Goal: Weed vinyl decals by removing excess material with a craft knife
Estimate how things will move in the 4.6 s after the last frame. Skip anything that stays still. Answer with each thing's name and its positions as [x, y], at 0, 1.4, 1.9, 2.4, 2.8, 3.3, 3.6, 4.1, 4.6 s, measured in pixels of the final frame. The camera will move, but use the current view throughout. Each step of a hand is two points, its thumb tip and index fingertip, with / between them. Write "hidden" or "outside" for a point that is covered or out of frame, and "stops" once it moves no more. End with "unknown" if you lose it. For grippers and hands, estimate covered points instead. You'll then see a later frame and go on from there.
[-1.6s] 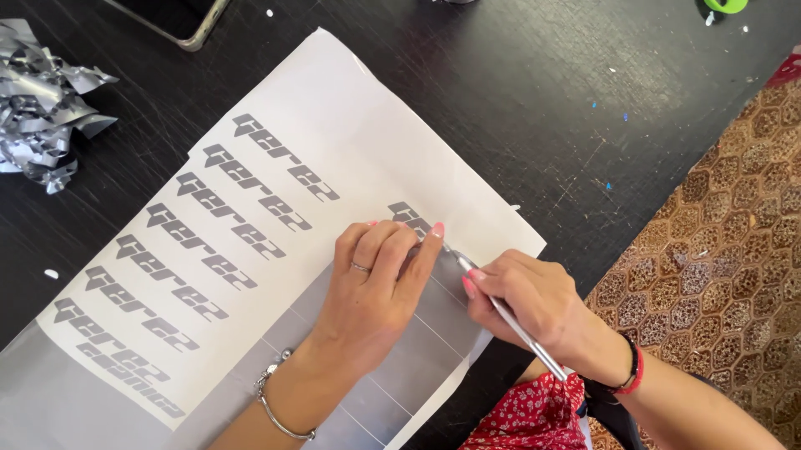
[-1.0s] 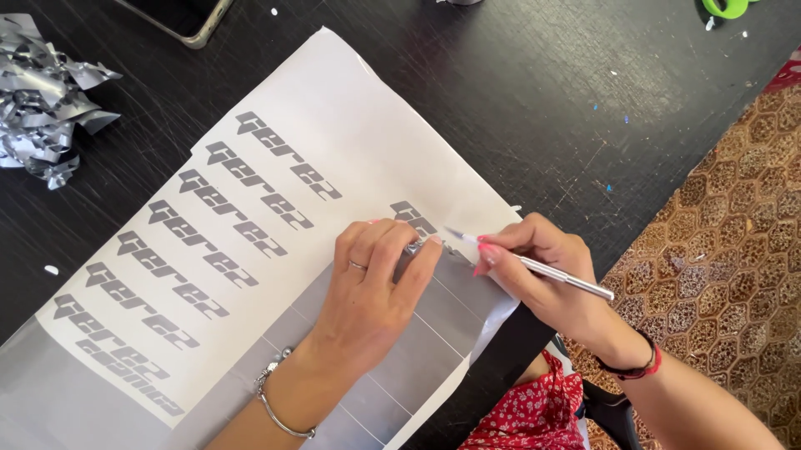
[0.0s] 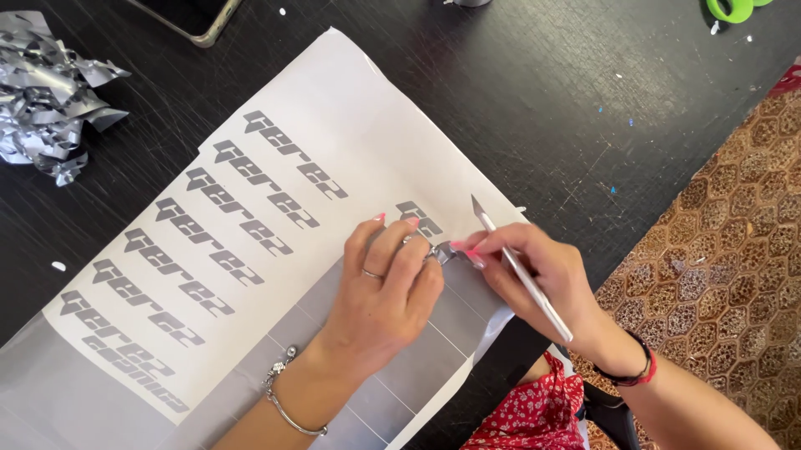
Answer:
silver craft knife: [522, 273] [491, 277] [489, 274] [484, 274] [472, 278] [524, 240] [538, 225] [491, 244] [511, 238]
small silver vinyl letter r: hidden [448, 253] [445, 252] [443, 253] [438, 253] [471, 215] [466, 220] [462, 214] [464, 212]
left hand: [425, 249]/[426, 269] [425, 255]/[422, 264] [430, 256]/[418, 266] [431, 259]/[415, 269] [431, 256]/[413, 271] [425, 263]/[417, 277] [419, 251]/[416, 280] [431, 262]/[426, 284] [415, 266]/[430, 274]
right hand: [483, 260]/[481, 253] [470, 275]/[467, 288] [467, 269]/[470, 283] [470, 276]/[470, 288] [466, 276]/[463, 291] [481, 225]/[497, 219] [486, 215]/[499, 207] [479, 230]/[477, 223] [487, 234]/[495, 204]

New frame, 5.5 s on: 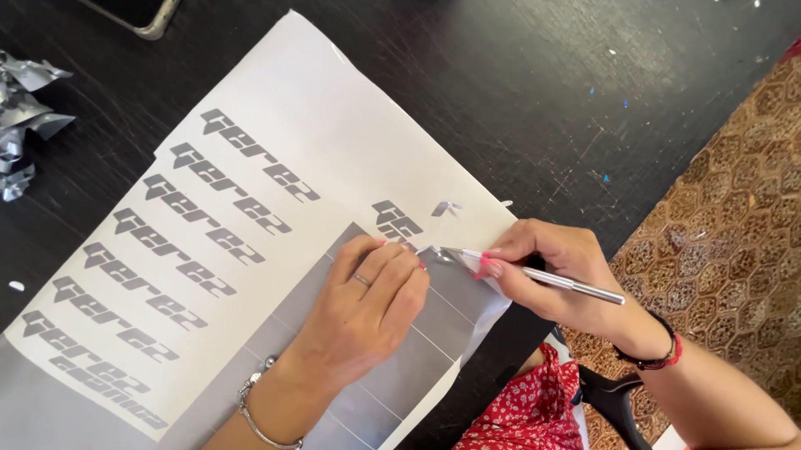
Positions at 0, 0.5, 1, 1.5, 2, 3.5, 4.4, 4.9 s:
silver craft knife: [533, 274] [551, 270] [557, 282] [557, 281] [579, 287] [588, 290] [581, 297] [572, 291]
crumpled strip of silver vinyl: [432, 252] [417, 256] [415, 263] [416, 266] [422, 264] stops
left hand: [416, 266]/[419, 279] [408, 295]/[412, 304] [411, 291]/[412, 310] [444, 275]/[452, 278] [436, 271]/[447, 280] [461, 305]/[462, 297] [446, 286]/[455, 288] [448, 287]/[455, 288]
right hand: [487, 269]/[494, 265] [498, 257]/[510, 263] [508, 274]/[511, 274] [508, 275]/[513, 275] [525, 279]/[520, 282] [531, 286]/[527, 292] [533, 288]/[527, 294] [527, 281]/[517, 284]

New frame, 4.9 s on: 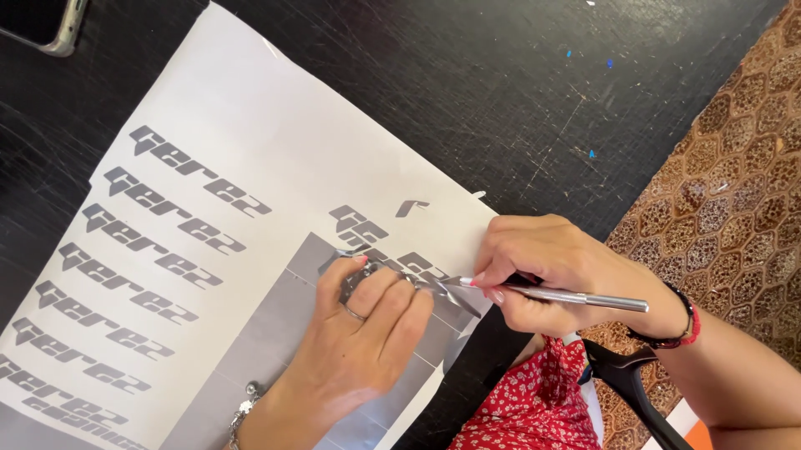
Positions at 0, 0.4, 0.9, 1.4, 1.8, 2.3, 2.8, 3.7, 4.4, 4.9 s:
silver craft knife: [547, 294] [544, 297] [536, 294] [531, 305] [531, 311] [538, 314] [539, 311] [530, 325] stops
crumpled strip of silver vinyl: [378, 271] [372, 265] [377, 268] [360, 274] [367, 272] stops
left hand: [411, 298]/[420, 298] [412, 293]/[419, 286] [412, 289]/[417, 291] [411, 291]/[413, 293] [417, 297]/[415, 293] [415, 300]/[416, 290] [415, 304]/[418, 290] [413, 301]/[414, 294] [416, 296]/[413, 299] [407, 320]/[419, 290]
right hand: [496, 286]/[488, 288] [494, 295]/[487, 293] [488, 286]/[481, 289] [478, 289]/[482, 295] [472, 296]/[492, 301] [482, 293]/[499, 304] [487, 293]/[488, 300] [467, 302]/[509, 309] [466, 300]/[494, 308] [469, 298]/[507, 308]

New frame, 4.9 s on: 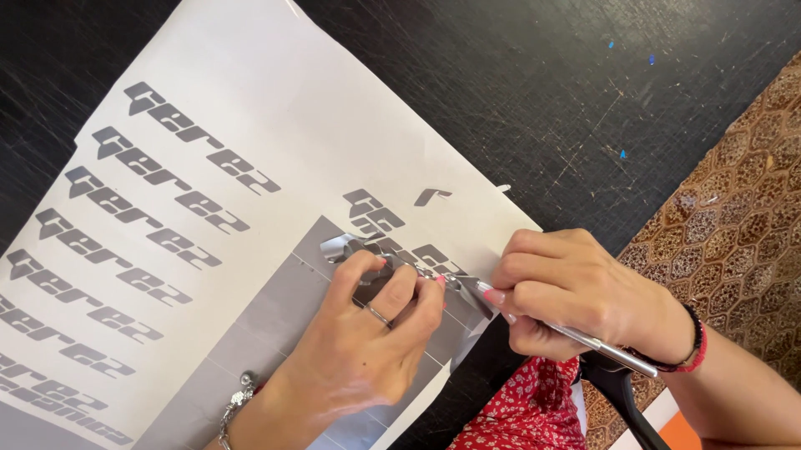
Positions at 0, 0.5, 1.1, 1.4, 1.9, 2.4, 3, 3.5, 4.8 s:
silver craft knife: [562, 329] [564, 328] [570, 325] [565, 321] [573, 301] [567, 309] [572, 300] [552, 295] [575, 277]
crumpled strip of silver vinyl: [386, 262] [389, 262] [385, 261] [388, 271] [392, 269] [327, 273] [113, 352] outside hidden
left hand: [424, 315]/[436, 284] [439, 298]/[430, 297] [433, 300]/[446, 291] [451, 308]/[455, 303] [429, 302]/[429, 317] [263, 269]/[298, 261] [238, 381]/outside unknown
right hand: [492, 296]/[532, 309] [494, 296]/[528, 311] [513, 307]/[509, 319] [506, 328]/[499, 331] [516, 288]/[507, 290] [514, 289]/[507, 295] [507, 287]/[504, 287] [497, 284]/[487, 268] [521, 260]/[504, 249]

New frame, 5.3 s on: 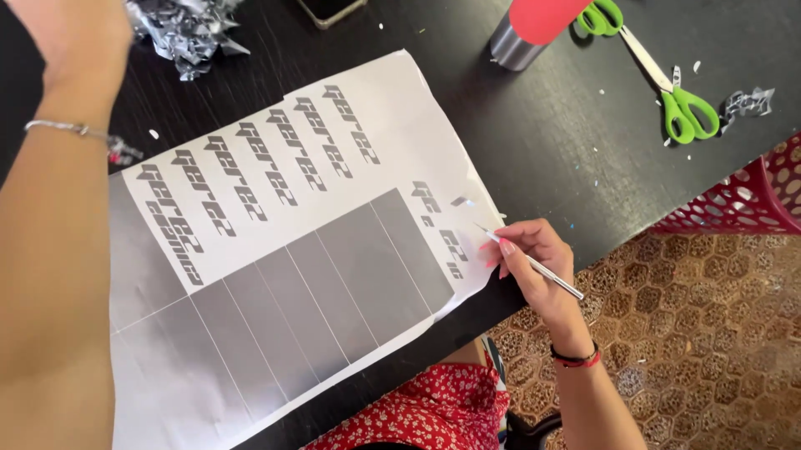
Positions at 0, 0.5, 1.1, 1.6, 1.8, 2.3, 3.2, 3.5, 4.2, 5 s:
silver craft knife: [531, 261] [557, 200] [526, 167] [542, 183] [531, 207] [504, 212] [501, 215] [505, 215] stops
small silver vinyl letter r: [462, 201] [462, 201] [471, 196] [477, 199] [466, 218] [448, 220] [439, 217] [440, 216] [442, 212] [441, 208]
left hand: outside/[145, 5] [387, 184]/[395, 161] [462, 252]/[460, 186] [438, 219]/[441, 190] [393, 193]/[408, 170] [388, 194]/[404, 167] [375, 194]/[401, 168] stops
right hand: [505, 243]/[500, 233] [540, 189]/[523, 186] [507, 162]/[495, 181] [532, 172]/[514, 191] [520, 195]/[504, 210] [495, 202]/[488, 216] stops

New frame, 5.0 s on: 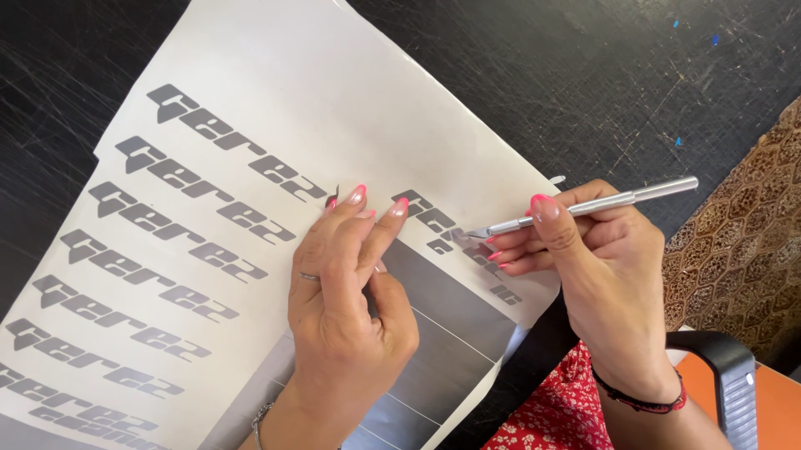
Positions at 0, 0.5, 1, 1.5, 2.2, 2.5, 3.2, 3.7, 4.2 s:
silver craft knife: [581, 209] [580, 210] [579, 208] [579, 207] [601, 287] [579, 314] [574, 314] [592, 315] [514, 345]
left hand: [344, 260]/[373, 220] [344, 261]/[374, 220] [342, 263]/[374, 220] [406, 281]/[436, 235] [387, 270]/[408, 228] [410, 272]/[447, 233] [410, 273]/[445, 235] [438, 273]/[460, 234] [366, 260]/[385, 234]
right hand: [541, 197]/[532, 223] [543, 202]/[535, 225] [538, 198]/[530, 221] [537, 197]/[528, 219] [555, 259]/[559, 254] [531, 283]/[544, 285] [526, 280]/[537, 290] [544, 281]/[565, 294] [485, 320]/[493, 301]

